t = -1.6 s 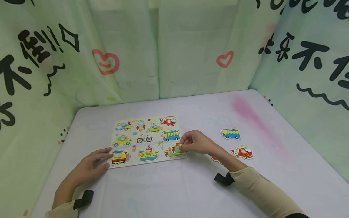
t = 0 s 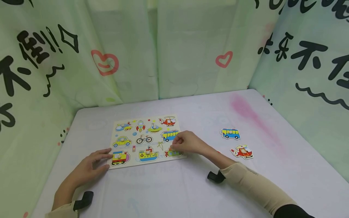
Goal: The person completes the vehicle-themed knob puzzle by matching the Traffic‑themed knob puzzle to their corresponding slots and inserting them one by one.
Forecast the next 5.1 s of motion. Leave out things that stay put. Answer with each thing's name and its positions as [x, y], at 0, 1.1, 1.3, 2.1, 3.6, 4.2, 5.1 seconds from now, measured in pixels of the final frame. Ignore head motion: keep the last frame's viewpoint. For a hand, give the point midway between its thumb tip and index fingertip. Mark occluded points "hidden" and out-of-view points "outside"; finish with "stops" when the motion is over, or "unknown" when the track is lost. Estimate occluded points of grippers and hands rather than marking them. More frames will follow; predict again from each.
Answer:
rocket puzzle piece: [217, 158] [217, 158] [217, 158] [217, 156] [215, 159] [214, 159] [211, 153]
right hand: [178, 147] [206, 144] [211, 146] [221, 156] [221, 158] [220, 157] [217, 151]

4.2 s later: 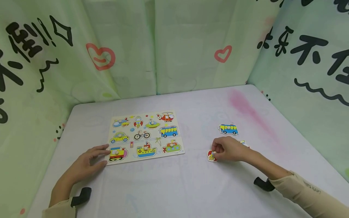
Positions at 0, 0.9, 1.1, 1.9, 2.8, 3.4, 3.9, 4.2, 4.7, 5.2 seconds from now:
rocket puzzle piece: [213, 155] [209, 149] [205, 144] [185, 131] [167, 126] [154, 123] [146, 123] [140, 123] [137, 123] [137, 123]
right hand: [219, 153] [216, 147] [211, 144] [191, 131] [172, 124] [162, 121] [153, 120] [147, 121] [144, 120] [143, 121]

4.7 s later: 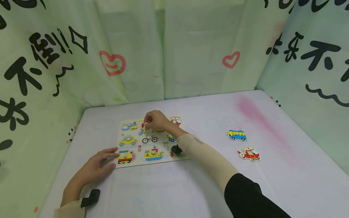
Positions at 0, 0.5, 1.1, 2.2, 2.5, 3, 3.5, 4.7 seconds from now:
right hand: [151, 124] [151, 125] [151, 125] [157, 118] [160, 119] [166, 119] [185, 121] [233, 130]

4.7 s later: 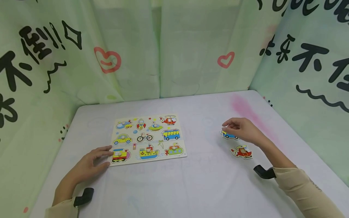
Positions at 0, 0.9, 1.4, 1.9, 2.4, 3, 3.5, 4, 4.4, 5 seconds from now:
blue bus puzzle piece: [230, 134] [229, 134] [228, 131] [224, 125] [208, 125] [185, 129] [171, 134] stops
right hand: [227, 129] [233, 133] [233, 132] [228, 124] [212, 125] [190, 128] [177, 132] [176, 133] [175, 134] [181, 129]

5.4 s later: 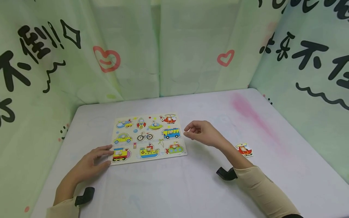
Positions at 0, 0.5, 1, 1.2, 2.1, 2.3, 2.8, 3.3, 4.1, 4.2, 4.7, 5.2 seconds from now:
red helicopter puzzle piece: [244, 150] [244, 150] [244, 150] [244, 150] [239, 148] [236, 145] [221, 138] [205, 133] [183, 126] [181, 125] [170, 121] [166, 119]
right hand: [190, 133] [210, 144] [233, 148] [240, 148] [245, 149] [242, 146] [224, 139] [208, 133] [187, 126] [185, 125] [177, 121] [173, 119]

